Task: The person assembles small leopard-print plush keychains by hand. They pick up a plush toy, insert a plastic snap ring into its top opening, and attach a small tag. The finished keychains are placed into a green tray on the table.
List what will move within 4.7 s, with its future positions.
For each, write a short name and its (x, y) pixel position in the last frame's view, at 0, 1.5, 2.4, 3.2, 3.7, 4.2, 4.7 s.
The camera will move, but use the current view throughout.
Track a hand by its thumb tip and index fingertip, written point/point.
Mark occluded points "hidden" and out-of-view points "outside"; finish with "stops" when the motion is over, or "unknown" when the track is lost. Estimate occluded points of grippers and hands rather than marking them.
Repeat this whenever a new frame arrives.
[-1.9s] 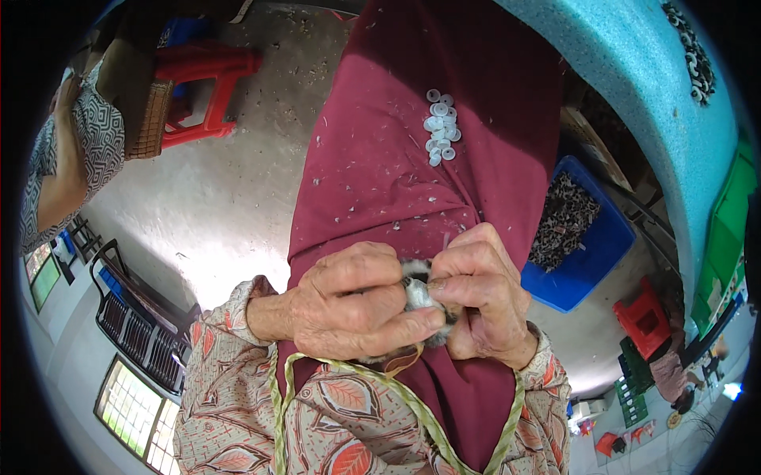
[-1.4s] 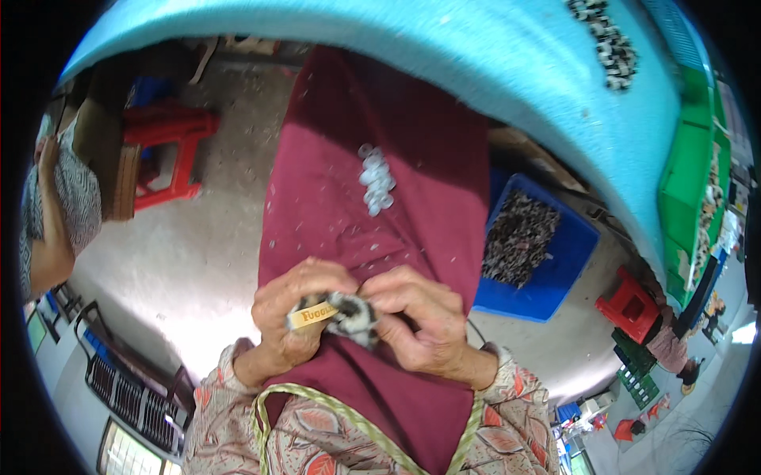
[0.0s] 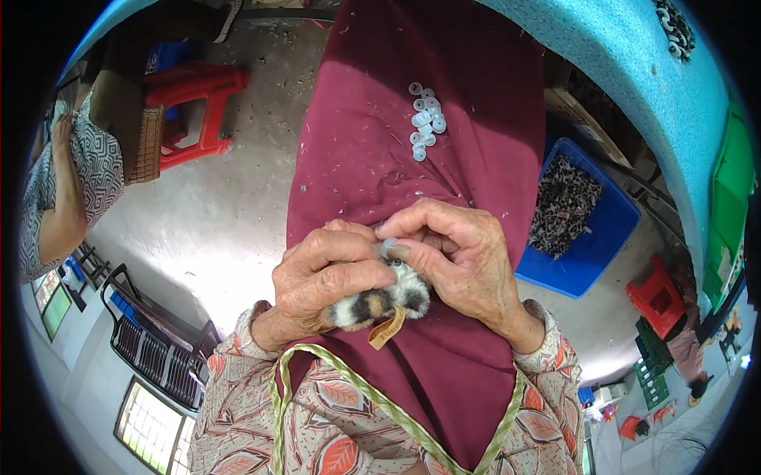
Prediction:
leopard-print plush keychain with eyes: (383, 297) (371, 259) (382, 268) (382, 283) (386, 282) (388, 303) (393, 296)
translucent plastic snap washer: (389, 248) hidden hidden (403, 264) hidden hidden hidden
left hand: (392, 305)/(393, 272) (390, 254)/(384, 220) (402, 274)/(389, 242) (403, 283)/(393, 251) (403, 288)/(400, 255) (376, 306)/(387, 283) (382, 314)/(410, 293)
right hand: (396, 248)/(386, 234) (401, 272)/(413, 240) (409, 252)/(398, 236) (414, 271)/(400, 251) (407, 254)/(395, 255) (429, 282)/(411, 261) (438, 309)/(433, 290)

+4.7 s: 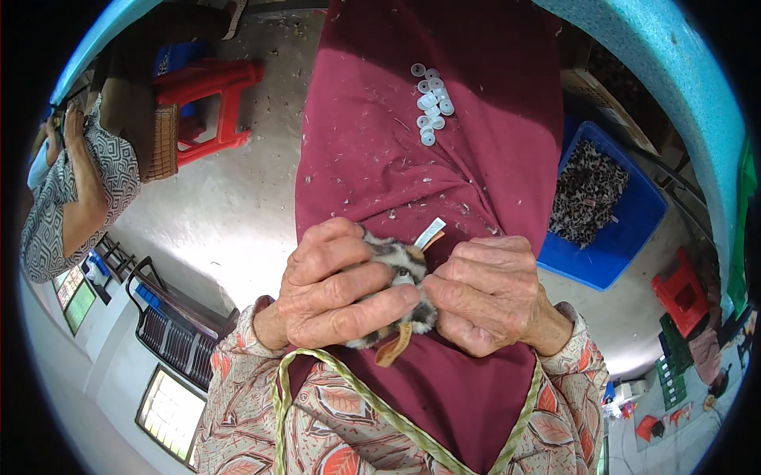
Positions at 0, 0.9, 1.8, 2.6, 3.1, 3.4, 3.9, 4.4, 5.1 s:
leopard-print plush keychain with eyes: (395, 291) (385, 312) (383, 284) (377, 268) (384, 251) (377, 231) (390, 230) (394, 240) (393, 240)
translucent plastic snap washer: hidden hidden (398, 244) (393, 232) (394, 224) hidden hidden hidden hidden
left hand: (385, 309)/(409, 290) (333, 329)/(369, 306) (383, 298)/(381, 268) (393, 262)/(381, 242) (395, 243)/(390, 200) (391, 223)/(383, 189) (392, 227)/(390, 197) (405, 243)/(392, 210) (407, 244)/(399, 203)
right hand: (444, 305)/(437, 286) (422, 313)/(415, 303) (412, 248)/(395, 234) (410, 233)/(397, 219) (412, 225)/(414, 214) (393, 253)/(410, 208) (419, 221)/(420, 200) (413, 236)/(427, 225) (424, 236)/(425, 216)

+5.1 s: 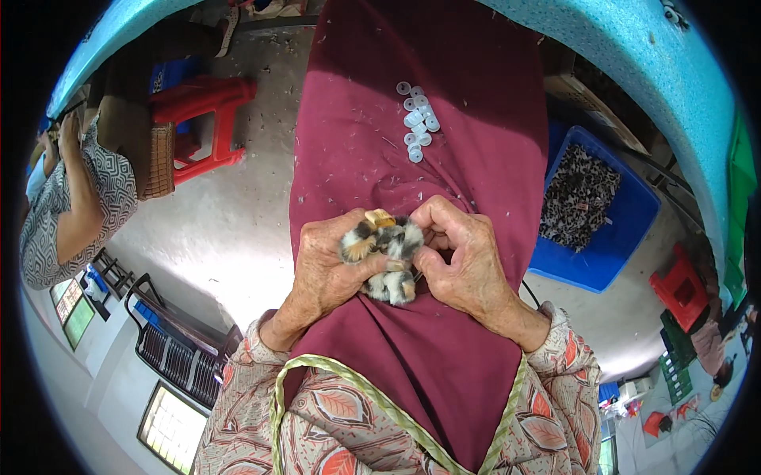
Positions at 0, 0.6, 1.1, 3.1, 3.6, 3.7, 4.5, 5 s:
leopard-print plush keychain with eyes: (385, 255) (380, 263) (382, 245) (411, 274) (399, 226) (382, 224) (431, 248) (380, 230)
left hand: (399, 258)/(389, 219) (396, 270)/(372, 231) (399, 250)/(382, 212) (374, 310)/(415, 252) (380, 238)/(395, 196) (375, 239)/(388, 203) (413, 277)/(437, 239) (366, 218)/(384, 211)
right hand: (415, 250)/(415, 230) (390, 282)/(404, 246) (413, 228)/(407, 213) (509, 114)/(501, 99) (488, 138)/(474, 117) (480, 147)/(463, 122) unknown

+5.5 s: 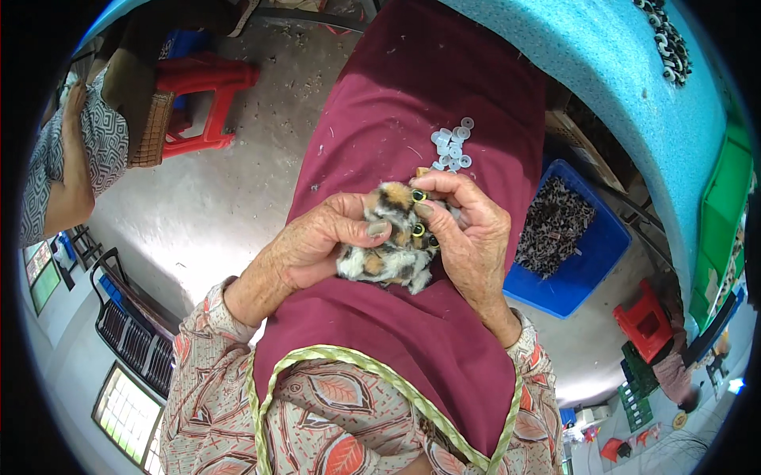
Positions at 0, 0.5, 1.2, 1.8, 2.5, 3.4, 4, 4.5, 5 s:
leopard-print plush keychain with eyes: (392, 240) (396, 230) (405, 229) (408, 233) (415, 253) (353, 296) (395, 306) (394, 305) (394, 298)
black plastic toy eye: (419, 195) (465, 184) (422, 231) (424, 231) hidden hidden hidden hidden hidden
translucent plastic snap washer: (465, 162) (465, 162) (465, 162) (465, 162) (465, 162) (465, 162) (465, 162) (446, 180) (399, 264)
left hand: (386, 217)/(411, 219) (379, 205)/(402, 209) (400, 202)/(419, 200) (408, 219)/(418, 205) (418, 271)/(423, 240) (341, 281)/(350, 274) (392, 295)/(403, 287) (383, 300)/(394, 285) (377, 292)/(389, 274)
right hand: (421, 204)/(418, 185) (461, 195)/(463, 173) (431, 235)/(437, 200) (436, 234)/(441, 205) (447, 254)/(453, 239) (377, 319)/(384, 307) (479, 171)/(481, 163) (450, 188)/(449, 172) (410, 266)/(403, 248)

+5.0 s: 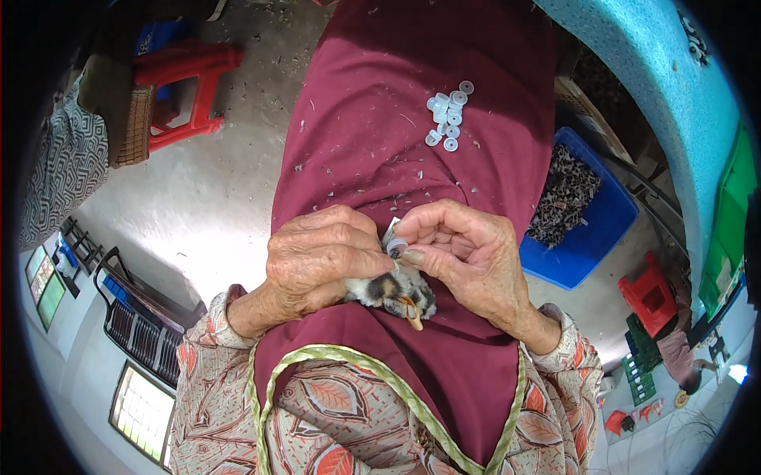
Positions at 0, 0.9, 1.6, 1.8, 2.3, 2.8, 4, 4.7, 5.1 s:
leopard-print plush keychain with eyes: (392, 289) (389, 269) (395, 259) (394, 263) (399, 269) (418, 244) (464, 273) (538, 251) (619, 283)
left hand: (374, 282)/(385, 262) (385, 265)/(398, 225) (371, 250)/(399, 224) (373, 253)/(396, 225) (390, 268)/(395, 233) (398, 253)/(427, 217) (419, 242)/(463, 222) (475, 210)/(493, 168) (443, 155)/(453, 152)
right hand: (409, 250)/(401, 230) (408, 243)/(425, 233) (396, 282)/(423, 240) (395, 280)/(423, 242) (392, 283)/(416, 249) (440, 209)/(438, 196) (467, 210)/(466, 196) (568, 217)/(563, 209) (655, 270)/(658, 268)

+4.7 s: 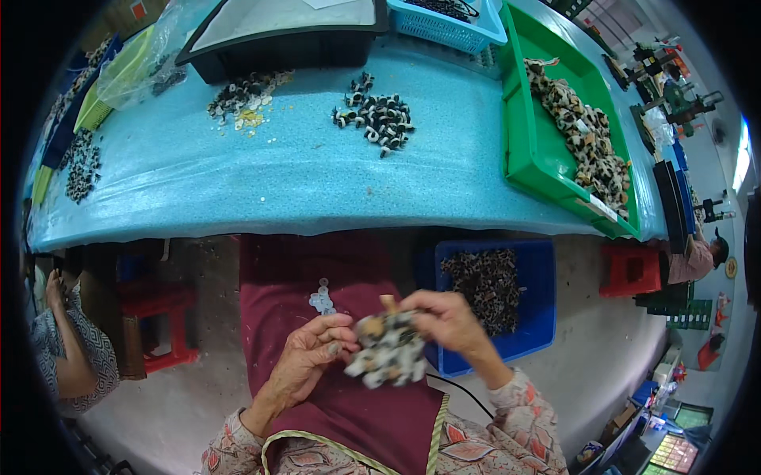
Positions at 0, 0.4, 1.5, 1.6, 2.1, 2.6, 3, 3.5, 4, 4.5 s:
leopard-print plush keychain with eyes: (388, 348) (508, 318) hidden hidden hidden hidden hidden hidden hidden hidden
leopard-print plush keychain: hidden hidden (568, 149) (546, 161) (348, 290) (334, 310) (310, 317) (326, 333) (330, 324) (328, 340)
left hand: (340, 347)/(349, 320) (319, 328)/(326, 324) (301, 313)/(306, 302) (325, 322)/(322, 285) (343, 306)/(349, 274) (326, 333)/(285, 288) (337, 332)/(325, 306) (308, 318)/(323, 311) (310, 326)/(292, 307) (303, 320)/(322, 324)
right hand: (413, 316)/(407, 314) (530, 282)/(531, 278) (597, 135)/(597, 126) (600, 158)/(599, 145) (399, 256)/(379, 239) (352, 281)/(344, 292) (333, 303)/(326, 305) (336, 302)/(336, 312) (343, 299)/(339, 313) (352, 293)/(351, 289)

